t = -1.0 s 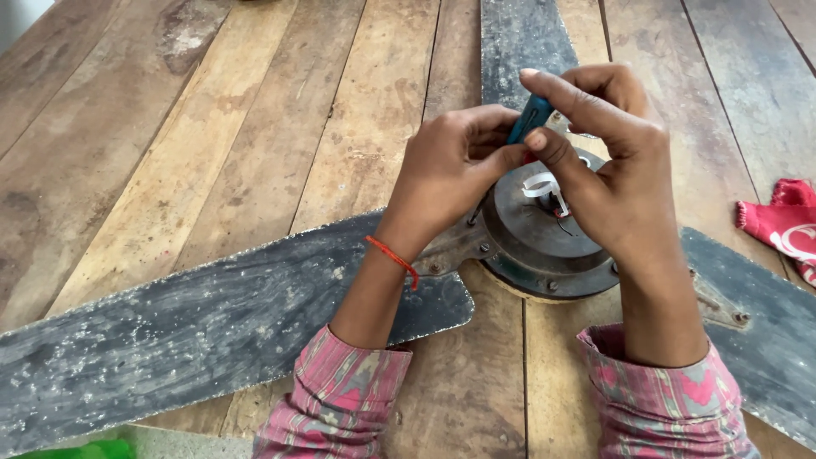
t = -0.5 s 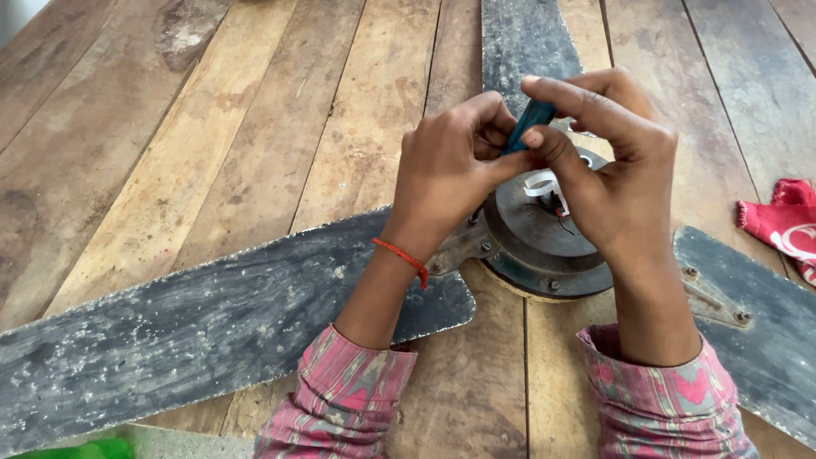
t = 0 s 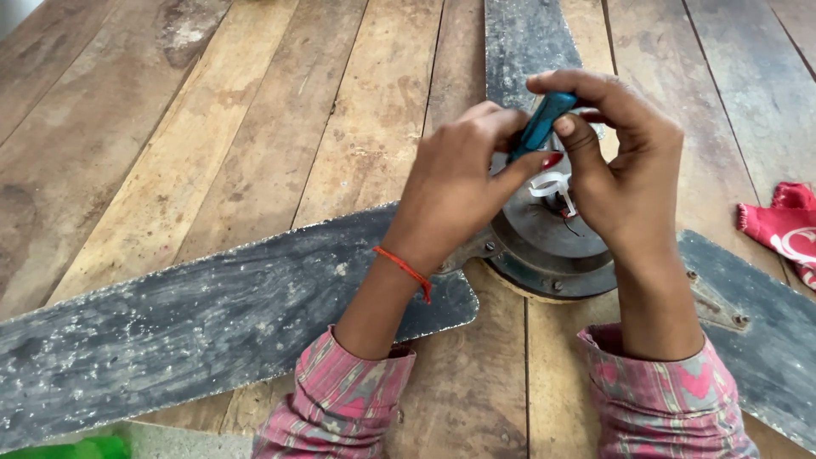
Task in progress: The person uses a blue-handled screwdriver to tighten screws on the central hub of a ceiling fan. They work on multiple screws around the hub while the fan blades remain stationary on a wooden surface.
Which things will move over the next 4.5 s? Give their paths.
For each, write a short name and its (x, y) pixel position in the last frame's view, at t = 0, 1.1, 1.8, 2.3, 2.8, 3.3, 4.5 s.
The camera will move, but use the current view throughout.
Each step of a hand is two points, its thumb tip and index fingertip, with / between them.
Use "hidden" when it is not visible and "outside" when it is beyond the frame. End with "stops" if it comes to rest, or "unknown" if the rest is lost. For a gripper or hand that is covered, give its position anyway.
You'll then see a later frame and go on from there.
blue-handled screwdriver: (538, 128) (518, 123) (545, 119) (534, 119) (543, 116) (533, 111) (529, 113)
left hand: (553, 160)/(528, 129) (548, 147)/(498, 126) (547, 145)/(541, 113) (553, 148)/(509, 134) (553, 157)/(536, 109) (537, 144)/(517, 127) (549, 135)/(513, 114)
right hand: (551, 108)/(543, 80) (516, 134)/(534, 90) (553, 104)/(574, 85) (523, 130)/(560, 97) (544, 116)/(567, 89) (533, 122)/(554, 87) (518, 129)/(549, 85)

